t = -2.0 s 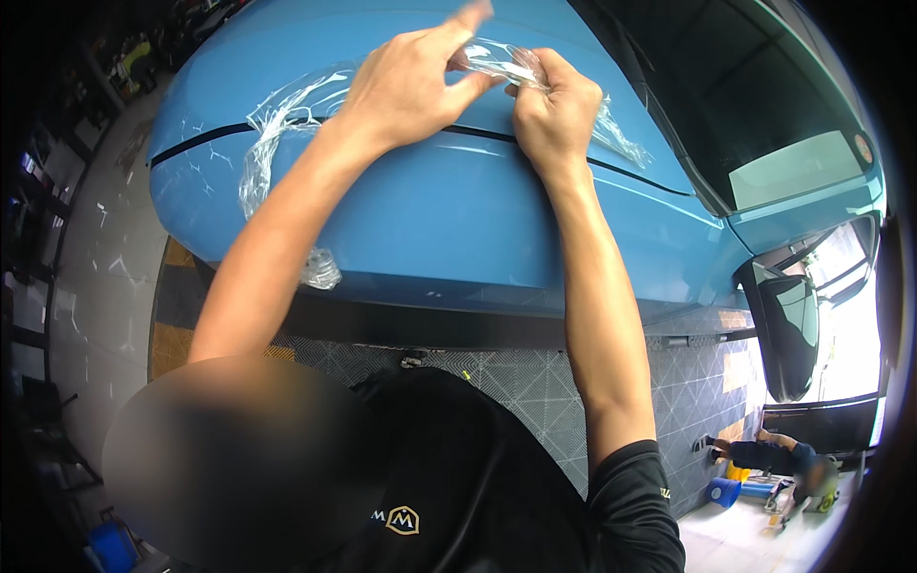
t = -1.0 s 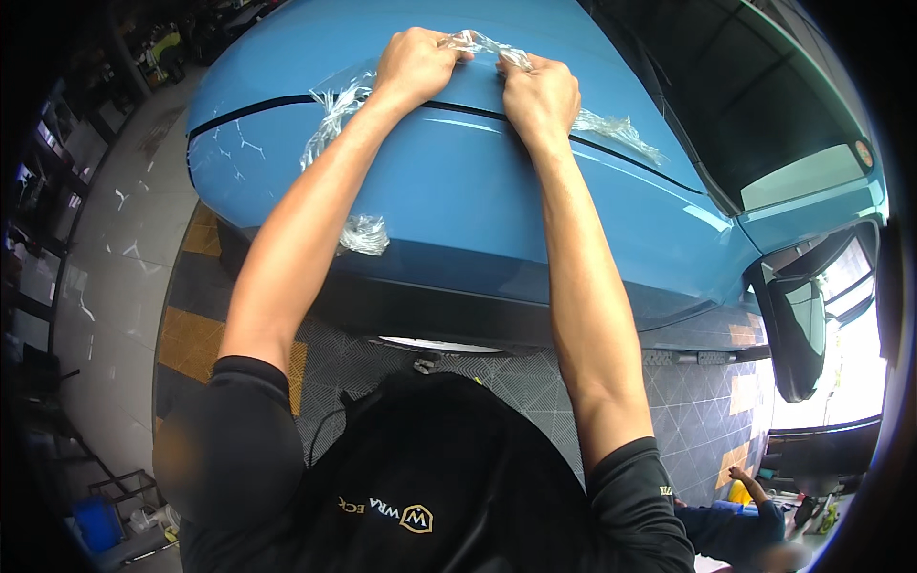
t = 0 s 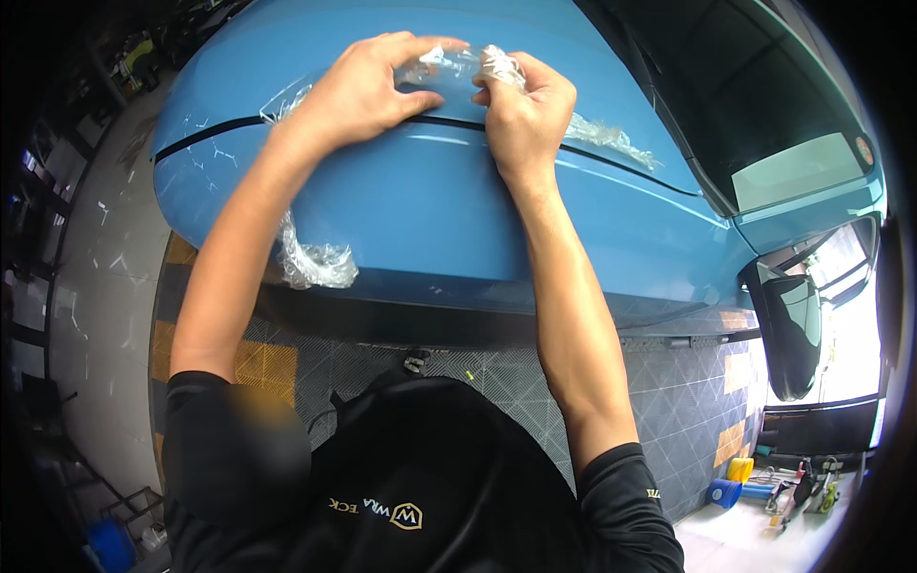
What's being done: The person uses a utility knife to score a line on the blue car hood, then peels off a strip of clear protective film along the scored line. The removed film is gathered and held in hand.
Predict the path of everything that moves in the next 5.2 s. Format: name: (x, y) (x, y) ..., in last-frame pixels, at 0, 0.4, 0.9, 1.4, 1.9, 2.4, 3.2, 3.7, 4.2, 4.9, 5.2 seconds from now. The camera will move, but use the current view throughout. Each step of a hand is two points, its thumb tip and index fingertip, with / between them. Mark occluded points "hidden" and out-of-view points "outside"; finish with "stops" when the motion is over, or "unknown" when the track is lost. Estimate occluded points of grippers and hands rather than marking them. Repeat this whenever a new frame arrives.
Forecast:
strip of clear protective film: (451, 63) (448, 55) (451, 58) (454, 65) (469, 82) (349, 95) (353, 98) (338, 105) (348, 96) (352, 97) (344, 100)
left hand: (436, 86)/(457, 35) (434, 62)/(433, 64) (431, 61)/(434, 68) (445, 73)/(456, 43) (465, 104)/outside (481, 87)/(460, 93) (463, 99)/(445, 109) (472, 97)/(446, 105) (477, 92)/(456, 98) stops
right hand: (487, 58)/(478, 79) (461, 89)/(499, 25) (475, 78)/(474, 84) (491, 86)/(473, 86) (516, 87)/(506, 90) (513, 83)/(496, 76) (524, 99)/(504, 79) (544, 107)/(533, 51) (538, 93)/(536, 106) (544, 81)/(552, 107) (534, 93)/(545, 119)

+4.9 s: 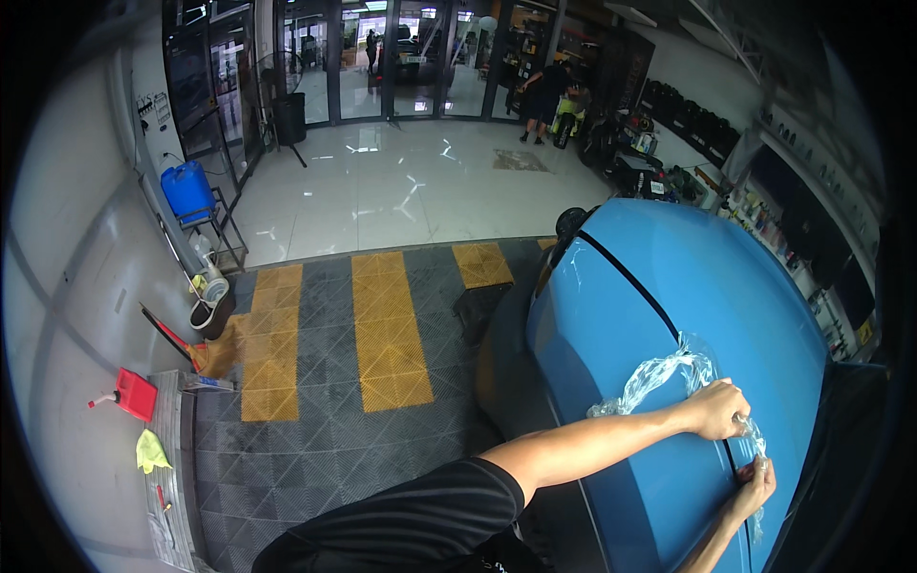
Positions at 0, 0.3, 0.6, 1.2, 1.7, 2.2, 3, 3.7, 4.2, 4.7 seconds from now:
strip of clear protective film: (693, 367) (691, 364) (692, 363) (689, 357) (695, 364) (702, 358) (730, 391) (698, 402) (684, 395) (674, 342)
left hand: (736, 434)/(730, 426) (733, 435)/(727, 425) (729, 430)/(731, 422) (731, 408)/(758, 374) (719, 508)/(732, 487) (754, 479)/(764, 466) (750, 475)/(750, 473) (646, 434)/(653, 442) (661, 417)/(653, 412) (645, 328)/(646, 346)
right hand: (760, 455)/(749, 473) (751, 458)/(740, 477) (735, 468)/(733, 473) (718, 473)/(741, 452) (695, 486)/(725, 463) (750, 496)/(778, 485) (754, 510)/(759, 501) (613, 478)/(631, 476) (628, 543)/(662, 543) (539, 453)/(563, 460)

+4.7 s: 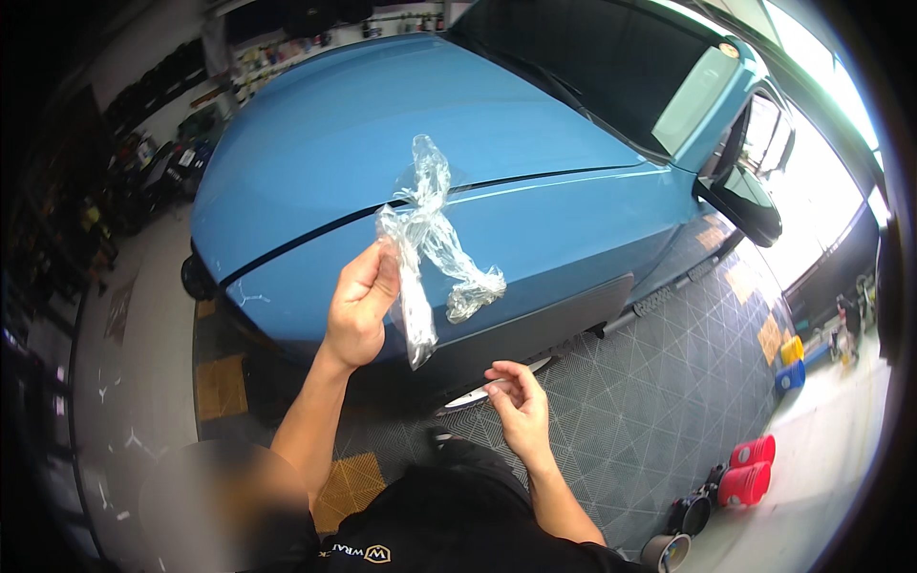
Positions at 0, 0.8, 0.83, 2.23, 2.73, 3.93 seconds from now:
strip of clear protective film: (424, 229) (366, 245) (365, 247) (343, 279) (210, 340) (307, 471)
left hand: (396, 264)/(416, 266) (334, 298)/(336, 311) (332, 305)/(326, 320) (278, 398)/(287, 403) (127, 472)/(142, 481) outside
right hand: (488, 384)/(495, 358) (361, 270)/(370, 271) (359, 271)/(368, 273) (381, 284)/(395, 268) (286, 382)/(296, 370) (336, 482)/(336, 477)

